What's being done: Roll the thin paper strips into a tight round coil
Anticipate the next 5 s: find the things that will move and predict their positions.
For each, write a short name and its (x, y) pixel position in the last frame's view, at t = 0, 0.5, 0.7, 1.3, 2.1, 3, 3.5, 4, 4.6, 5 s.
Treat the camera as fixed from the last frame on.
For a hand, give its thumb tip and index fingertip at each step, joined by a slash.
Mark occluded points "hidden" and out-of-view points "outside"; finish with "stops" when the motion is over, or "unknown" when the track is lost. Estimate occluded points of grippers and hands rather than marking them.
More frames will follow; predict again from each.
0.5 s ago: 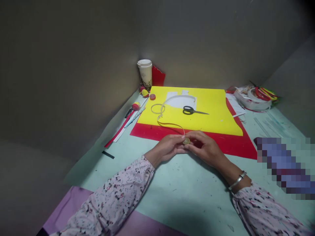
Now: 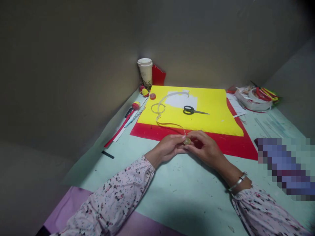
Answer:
yellow paper coil with trailing strip: (187, 141) (187, 141) (187, 141) (186, 140) (187, 141) (191, 152) (192, 153) (190, 149) (187, 141) (185, 139)
left hand: (187, 138)/(191, 141) (187, 137)/(192, 141) (187, 138)/(191, 141) (186, 137)/(191, 140) (186, 138)/(191, 140) (194, 148)/(197, 154) (194, 149)/(198, 155) (190, 144)/(195, 151) (186, 139)/(189, 141) (184, 137)/(191, 138)
right hand: (186, 146)/(186, 139) (187, 146)/(185, 138) (185, 146)/(186, 138) (186, 145)/(186, 136) (186, 145)/(187, 140) (202, 102)/(199, 103) (221, 83)/(223, 77) (214, 74)/(216, 74) (184, 142)/(186, 138) (181, 144)/(186, 139)

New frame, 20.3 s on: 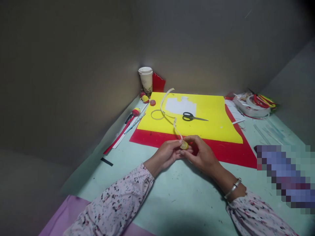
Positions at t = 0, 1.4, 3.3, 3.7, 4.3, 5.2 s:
red and yellow paper coil: (136, 112) (136, 112) (136, 112) (133, 115) (136, 110) (141, 103)
right hand: (182, 151)/(184, 142) (184, 151)/(182, 144) (138, 105)/(143, 111) (132, 115)/(136, 111) (140, 106)/(140, 101) (174, 109)/(173, 110)

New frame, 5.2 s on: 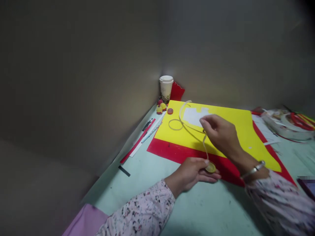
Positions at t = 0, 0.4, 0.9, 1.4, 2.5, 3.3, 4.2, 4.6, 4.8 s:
yellow paper coil with trailing strip: (211, 168) (209, 165) (209, 163) (209, 163) (209, 164) (210, 164) (210, 163) (210, 164) (209, 162)
left hand: (211, 162)/(214, 168) (211, 161)/(215, 163) stops
right hand: (202, 122)/(200, 123) (215, 163)/(213, 160) (208, 168)/(208, 161) (209, 168)/(208, 160) (209, 169)/(207, 161) (209, 169)/(208, 161) (209, 169)/(209, 160) (209, 169)/(208, 161) (208, 167)/(209, 158)

